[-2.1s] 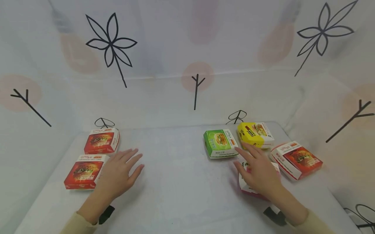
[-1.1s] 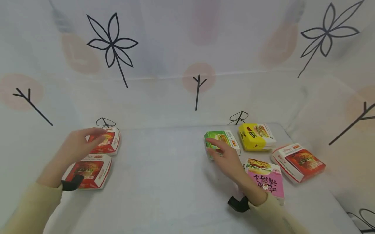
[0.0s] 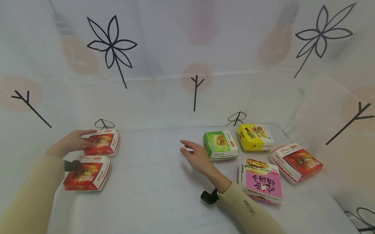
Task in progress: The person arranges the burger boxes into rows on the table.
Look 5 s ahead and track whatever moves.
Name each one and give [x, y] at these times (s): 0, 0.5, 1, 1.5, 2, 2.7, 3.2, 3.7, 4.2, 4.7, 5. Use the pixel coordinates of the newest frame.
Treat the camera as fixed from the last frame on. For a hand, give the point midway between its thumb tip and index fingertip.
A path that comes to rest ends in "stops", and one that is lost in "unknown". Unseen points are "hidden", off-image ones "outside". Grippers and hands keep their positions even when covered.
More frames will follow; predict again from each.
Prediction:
red and white burger box: [103, 142] [113, 142] [130, 142] [148, 145] [156, 145] [158, 146] [157, 144] [158, 145] [161, 142] [160, 143] [161, 146]
left hand: [101, 139] [113, 137] [131, 138] [147, 140] [157, 142] [161, 146] [153, 145] [157, 146] [158, 147] [156, 147] [163, 148]
right hand: [185, 145] [185, 145] [184, 143] [180, 141] [174, 139] [173, 139] [176, 142] [177, 143] [180, 142] [178, 143] [174, 144]

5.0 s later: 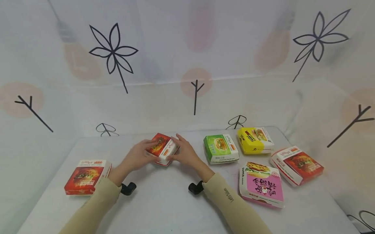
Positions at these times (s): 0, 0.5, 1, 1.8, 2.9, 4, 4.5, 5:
red and white burger box: [162, 149] [162, 148] [162, 144] [161, 143] [161, 138] stops
red and white burger box: [87, 177] [87, 177] [87, 177] [87, 177] [87, 177] [89, 180] [92, 180] [108, 178]
left hand: [164, 151] [165, 151] [158, 149] [157, 147] [157, 142] [81, 168] [85, 172] [105, 170]

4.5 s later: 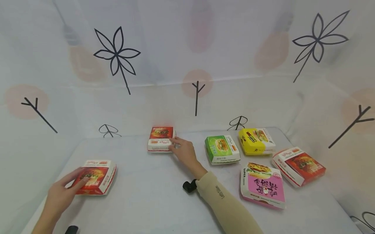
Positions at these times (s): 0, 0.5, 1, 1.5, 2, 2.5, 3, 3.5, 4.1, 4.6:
red and white burger box: [95, 177] [111, 175] [137, 173] [156, 171] [163, 172] stops
left hand: [88, 171] [107, 170] [134, 167] [155, 165] [162, 166] [160, 166] [158, 165] [157, 173] [158, 172] [153, 170]
right hand: [174, 143] [177, 143] [175, 149] [173, 158] [176, 162] [178, 167] [180, 171] [179, 168] [177, 173] [185, 170]

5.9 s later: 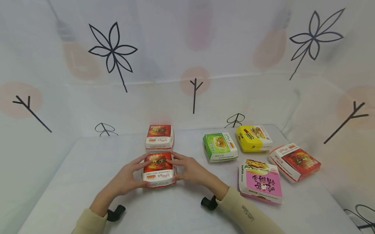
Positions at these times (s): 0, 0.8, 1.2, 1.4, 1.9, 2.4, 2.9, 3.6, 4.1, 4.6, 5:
red and white burger box: [159, 169] [159, 163] stops
green and white burger box: [220, 147] [220, 147] [220, 147] [220, 147] [220, 147] [220, 147] [220, 147] [221, 148] [219, 147] [210, 144] [203, 142]
right hand: [174, 171] [173, 166] [173, 164] [173, 163] [175, 162] [196, 145] [227, 131] [233, 139] [231, 139] [222, 135] [215, 134]

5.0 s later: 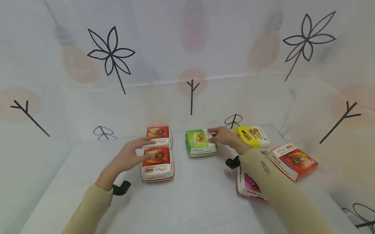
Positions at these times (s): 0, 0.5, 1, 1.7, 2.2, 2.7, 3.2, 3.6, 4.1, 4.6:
green and white burger box: [200, 142] [194, 140] stops
left hand: [160, 150] [179, 131] [192, 138] [190, 140] [186, 139] [188, 141] [189, 141] [190, 141] [192, 138] [193, 138]
right hand: [213, 135] [208, 133] [206, 133] [208, 135] [206, 138] [205, 139] [208, 140] [208, 141] [206, 140] [204, 138]

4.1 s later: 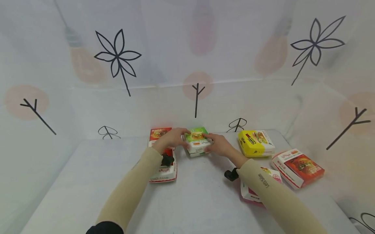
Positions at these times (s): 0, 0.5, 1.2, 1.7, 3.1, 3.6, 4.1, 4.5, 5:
pink and white burger box: [253, 189] [253, 189] [253, 189] [253, 189] [262, 184] [253, 181] [229, 177] [215, 173] [205, 168]
right hand: [209, 142] [208, 140] [207, 139] [215, 134] [278, 176] [267, 178] [244, 171] [228, 167] [216, 163]

